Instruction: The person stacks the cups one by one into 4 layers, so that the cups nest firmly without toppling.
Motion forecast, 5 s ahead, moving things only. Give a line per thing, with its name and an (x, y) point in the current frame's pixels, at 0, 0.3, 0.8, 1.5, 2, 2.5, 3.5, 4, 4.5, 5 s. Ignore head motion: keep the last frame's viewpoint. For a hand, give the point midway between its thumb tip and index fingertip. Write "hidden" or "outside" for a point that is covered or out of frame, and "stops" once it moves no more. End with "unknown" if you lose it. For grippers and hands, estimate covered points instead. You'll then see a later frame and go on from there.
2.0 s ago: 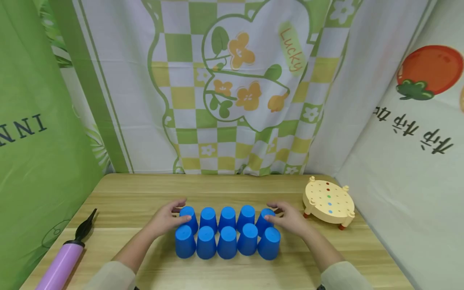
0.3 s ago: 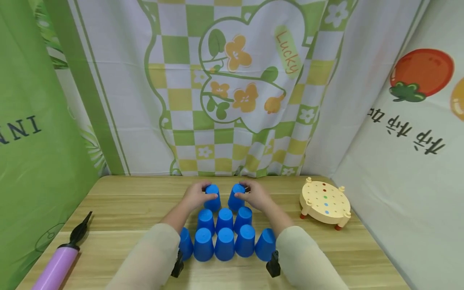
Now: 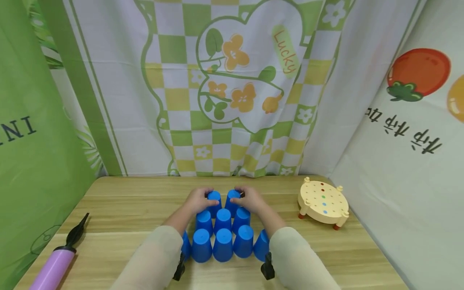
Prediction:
blue plastic cup: (204, 222) (204, 222) (204, 222) (204, 221) (201, 218) (194, 209) stops
blue plastic cup: (241, 218) (241, 218) (241, 218) (241, 218) (241, 218) (241, 218) (241, 218) (242, 219) (245, 216) (251, 201)
left hand: (219, 193) (219, 193) (213, 191) (208, 212) (205, 209) (198, 197) (197, 195) (188, 211) (185, 231) (185, 233)
right hand: (235, 193) (235, 193) (241, 191) (243, 209) (243, 210) (243, 210) (244, 211) (243, 210) (248, 206) (254, 190)

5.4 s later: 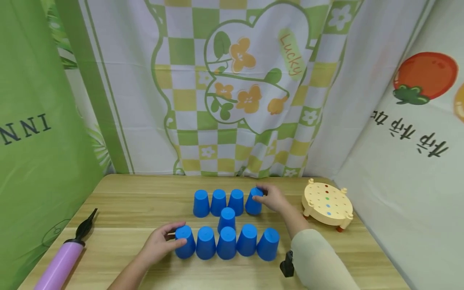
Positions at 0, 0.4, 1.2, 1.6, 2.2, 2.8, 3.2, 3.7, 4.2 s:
blue plastic cup: (185, 242) (185, 242) (185, 242) (185, 242) (185, 242) (186, 210) (204, 187) (213, 184) (211, 185)
blue plastic cup: (268, 244) (268, 244) (268, 244) (268, 244) (268, 244) (266, 217) (256, 192) (249, 186) (249, 186)
left hand: (190, 230) (190, 229) (190, 229) (190, 229) (190, 230) (190, 199) (209, 177) (218, 172) (216, 172)
right hand: (258, 190) (256, 193) (264, 198) (272, 217) (272, 232) (271, 207) (259, 183) (252, 175) (252, 174)

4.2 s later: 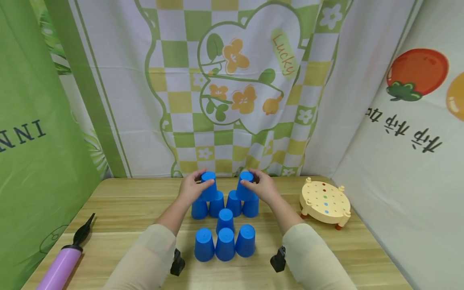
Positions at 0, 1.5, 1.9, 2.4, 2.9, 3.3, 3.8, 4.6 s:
blue plastic cup: (245, 241) (245, 241) (245, 241) (245, 241) (248, 230) (246, 205) (232, 175) (227, 180)
left hand: (213, 174) (205, 216) (210, 227) stops
right hand: (249, 175) (251, 213) (246, 228) (244, 230) (247, 219) (245, 196) (232, 165) (225, 170)

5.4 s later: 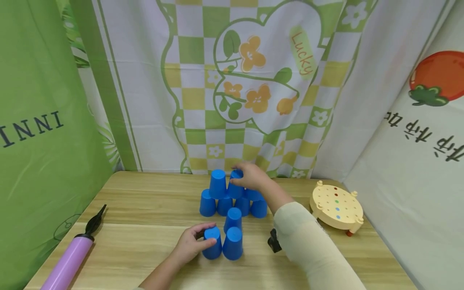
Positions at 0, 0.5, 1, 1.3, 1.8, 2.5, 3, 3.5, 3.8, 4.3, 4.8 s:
blue plastic cup: (212, 242) (212, 242) (212, 242) (212, 242) (212, 243) (212, 243) (214, 220) (220, 179) (224, 168) (227, 163) (229, 162)
blue plastic cup: (233, 243) (233, 243) (233, 243) (233, 243) (233, 243) (234, 243) (246, 225) (255, 182) (253, 168) (250, 163) (249, 164)
left hand: (218, 229) (219, 230) (219, 230) (219, 230) (219, 230) (218, 229) (221, 207) (227, 164) (231, 154) (233, 149) (235, 148)
right hand: (234, 173) (239, 172) (247, 200) (242, 222) (236, 232) (236, 232) (248, 214) (258, 170) (256, 157) (253, 152) (252, 152)

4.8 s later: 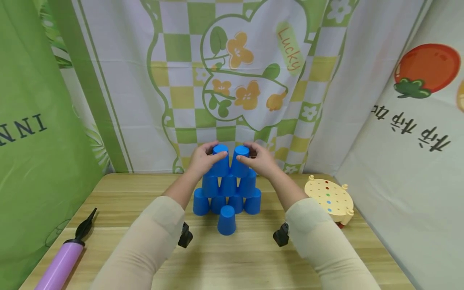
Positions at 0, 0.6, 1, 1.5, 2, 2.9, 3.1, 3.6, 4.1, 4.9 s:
blue plastic cup: (227, 220) (227, 220) (227, 220) (227, 220) (227, 220) (227, 220) (226, 220) (226, 220) (231, 210) (234, 157)
left hand: (226, 146) (225, 147) (220, 149) (202, 167) (202, 186) (203, 191) stops
right hand: (243, 150) (244, 150) (246, 151) (248, 166) (243, 188) (230, 209) (229, 210) (230, 209) (235, 199) (240, 144)

